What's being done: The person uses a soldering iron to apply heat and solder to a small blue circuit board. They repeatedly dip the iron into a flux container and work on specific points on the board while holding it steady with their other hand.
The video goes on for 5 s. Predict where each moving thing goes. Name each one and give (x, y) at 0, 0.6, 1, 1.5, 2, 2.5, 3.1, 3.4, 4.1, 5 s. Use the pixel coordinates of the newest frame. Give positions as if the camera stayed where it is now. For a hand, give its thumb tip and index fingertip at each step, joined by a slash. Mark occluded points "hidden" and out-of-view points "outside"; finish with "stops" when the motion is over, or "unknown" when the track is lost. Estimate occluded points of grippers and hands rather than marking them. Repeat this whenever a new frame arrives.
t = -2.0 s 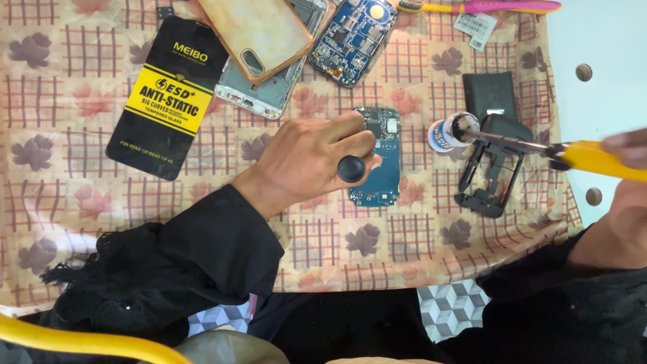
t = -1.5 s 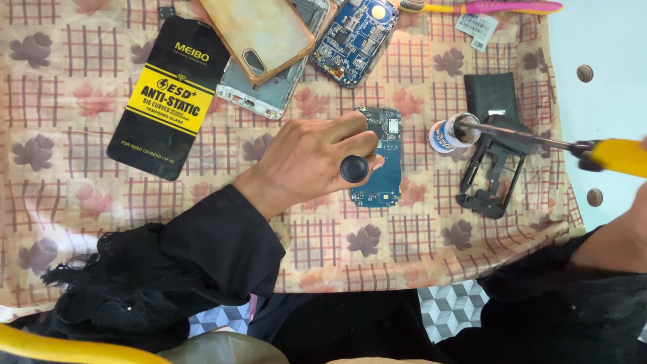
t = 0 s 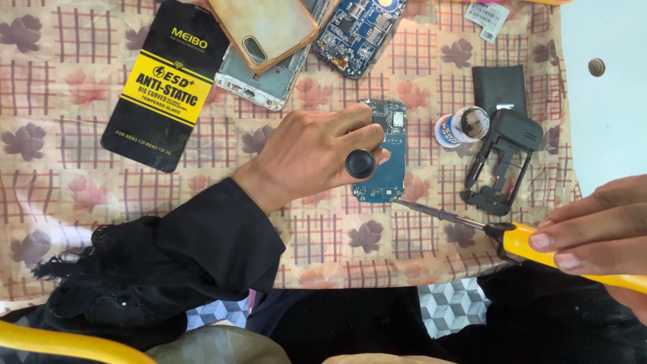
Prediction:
yellow-handled soldering iron: (520, 241) (521, 243) (521, 240) (536, 235) (531, 241) (524, 242) (475, 218) (512, 221) (530, 229) (538, 202)
screwdriver with round black cap: (360, 164) (362, 164) (361, 164) (357, 165) (350, 169) stops
right hand: (562, 267)/(566, 253) (624, 311)/(577, 256) (631, 317)/(576, 260) (564, 258)/(564, 247) (566, 258)/(583, 244) (632, 319)/(585, 256) (547, 272)/(582, 258) (610, 293)/(625, 268) (572, 254)/(581, 246) (595, 233)/(573, 221)

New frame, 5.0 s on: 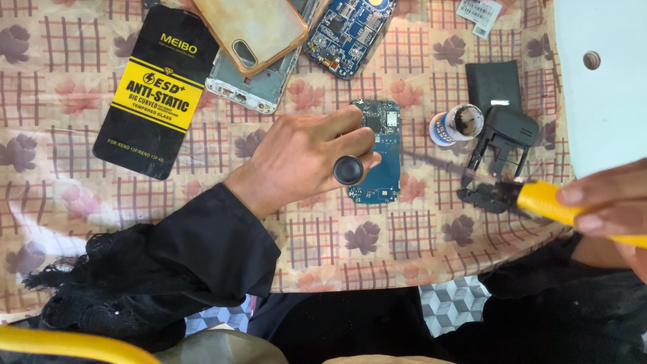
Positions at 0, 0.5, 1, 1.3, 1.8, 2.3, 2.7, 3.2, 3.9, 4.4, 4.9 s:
yellow-handled soldering iron: (537, 198) (521, 175) (520, 180) (519, 183) (517, 185) (509, 180) (509, 183) (509, 185) (517, 190) stops
screwdriver with round black cap: (348, 170) (352, 171) (355, 169) (356, 169) (353, 170) (355, 173) (357, 173) (357, 174) (361, 183) (349, 183) (356, 182)
left hand: (378, 160)/(357, 145) (380, 161)/(358, 144) (382, 161)/(359, 144) (385, 160)/(361, 143) (380, 161)/(359, 144) (383, 163)/(360, 146) (386, 165)/(363, 145) (383, 165)/(363, 145) (388, 174)/(368, 150) (380, 169)/(362, 149) (386, 172)/(363, 150)
right hand: (594, 228)/(572, 217) (588, 212)/(617, 214) (580, 207)/(613, 224) (584, 210)/(615, 229) (571, 202)/(591, 229) (576, 217)/(607, 218) (572, 212)/(599, 225) (562, 213)/(587, 232) (575, 207)/(554, 208) (558, 226)/(587, 239) (564, 235)/(598, 225)

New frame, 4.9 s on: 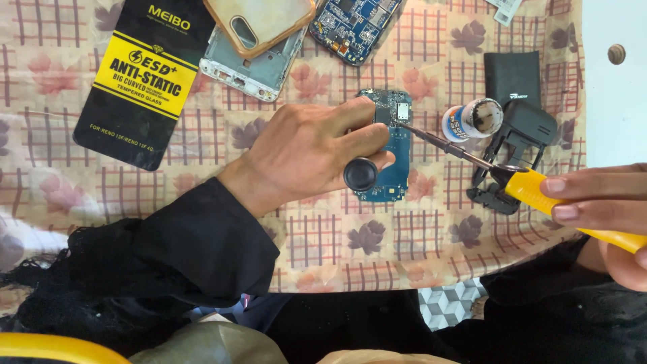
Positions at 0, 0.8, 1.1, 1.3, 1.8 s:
yellow-handled soldering iron: (523, 186) (516, 187) (517, 184) (518, 170) (512, 170)
right hand: (571, 235)/(610, 226) (600, 270)/(613, 242) (586, 247)/(608, 233) (615, 240)/(615, 222) (570, 241)/(607, 226)

